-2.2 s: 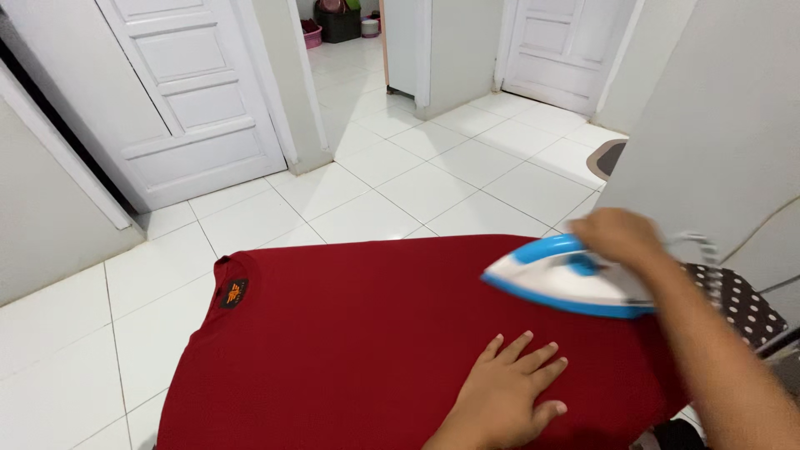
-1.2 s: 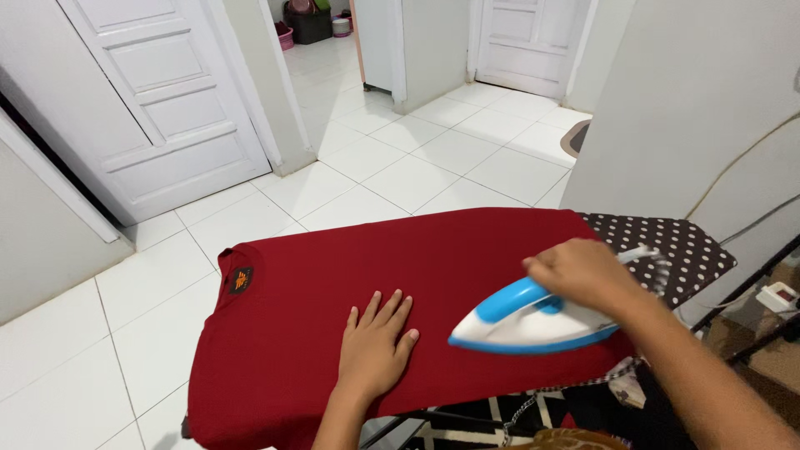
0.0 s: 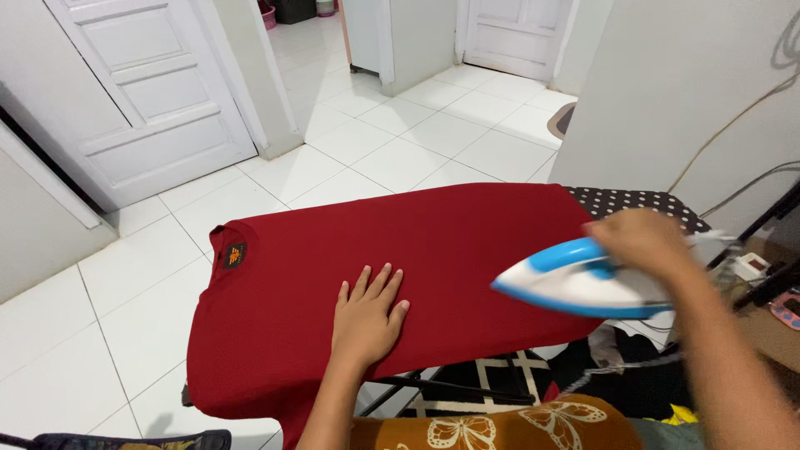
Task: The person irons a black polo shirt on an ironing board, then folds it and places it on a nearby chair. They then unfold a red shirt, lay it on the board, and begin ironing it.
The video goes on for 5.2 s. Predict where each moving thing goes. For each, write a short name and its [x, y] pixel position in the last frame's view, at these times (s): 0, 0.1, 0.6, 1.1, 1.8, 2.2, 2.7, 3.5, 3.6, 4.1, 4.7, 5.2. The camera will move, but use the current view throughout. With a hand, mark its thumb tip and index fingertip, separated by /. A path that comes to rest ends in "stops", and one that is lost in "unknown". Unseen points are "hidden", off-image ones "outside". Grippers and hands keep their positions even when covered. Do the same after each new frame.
blue and white iron: [585, 283] [535, 302] [643, 256] [516, 286] [514, 289] [594, 238] [513, 255] [497, 247] [525, 228] [508, 230] [542, 199] [550, 184]
left hand: [405, 302]/[398, 273] [405, 303]/[399, 272] [406, 302]/[400, 272] [402, 302]/[398, 271] [401, 301]/[397, 272] [399, 301]/[394, 272] [399, 301]/[396, 273] [403, 300]/[393, 266] [403, 300]/[393, 267] [400, 268]/[396, 255] [408, 241]/[392, 219] [405, 239]/[391, 217]
right hand: [588, 228]/[605, 259] [539, 246]/[560, 276] [657, 204]/[666, 222] [515, 231]/[531, 251] [510, 233]/[524, 253] [595, 191]/[609, 205] [511, 206]/[529, 230] [497, 195]/[513, 220] [528, 181]/[537, 204] [510, 182]/[525, 199] [542, 155]/[554, 173] [551, 143]/[561, 161]

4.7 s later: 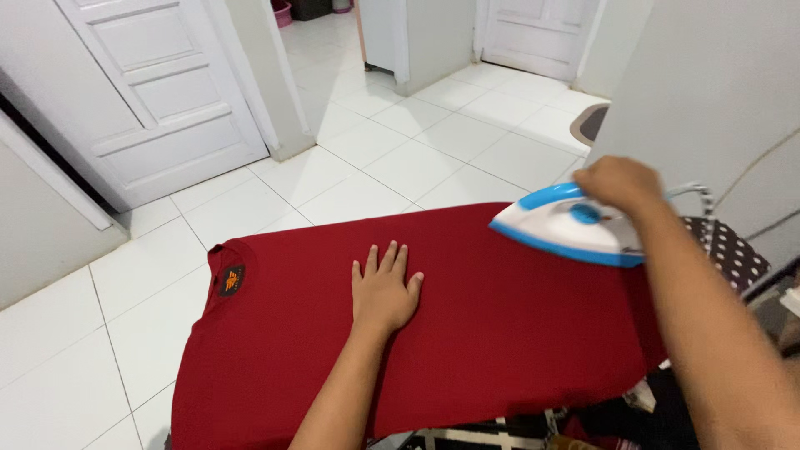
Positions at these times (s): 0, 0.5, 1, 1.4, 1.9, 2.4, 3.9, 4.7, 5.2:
blue and white iron: [572, 228] [581, 210] [531, 272] [636, 258] [639, 313] [532, 348] [441, 326] [346, 286] [380, 254]
right hand: [574, 178]/[587, 199] [584, 164]/[595, 183] [538, 216]/[554, 243] [642, 209]/[654, 228] [654, 256]/[666, 279] [542, 286]/[562, 320] [413, 288]/[438, 274] [316, 256]/[336, 242] [353, 218]/[373, 210]

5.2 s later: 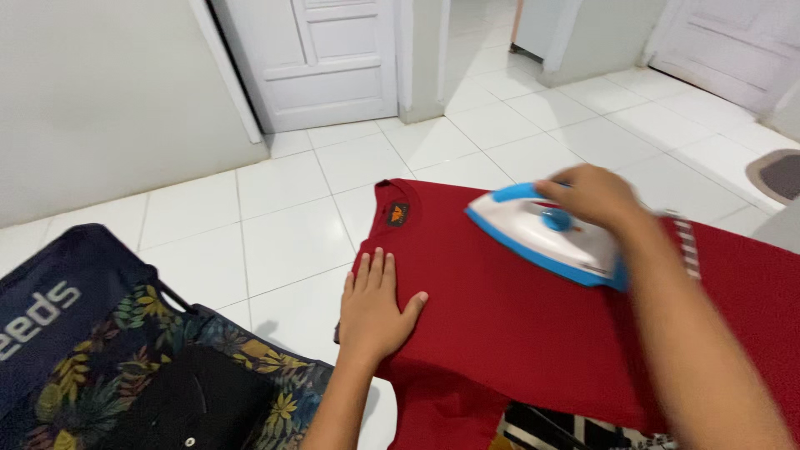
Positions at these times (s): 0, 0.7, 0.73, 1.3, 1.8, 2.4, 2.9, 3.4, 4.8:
blue and white iron: [548, 235] [689, 245] [708, 249] [604, 311] outside [787, 374] [717, 380] outside [722, 365]
left hand: [423, 294]/[386, 254] [419, 294]/[382, 253] [419, 294]/[383, 253] [510, 289]/[482, 251] [528, 303]/[497, 264] [528, 303]/[499, 264] [532, 302]/[504, 262] [532, 302]/[505, 263] [525, 301]/[500, 262]
right hand: [536, 191]/[550, 190] [688, 192]/[712, 200] [712, 196]/[739, 206] [602, 264]/[615, 262] outside [790, 326]/[799, 326] [724, 344]/[725, 329] outside [756, 297]/[757, 321]

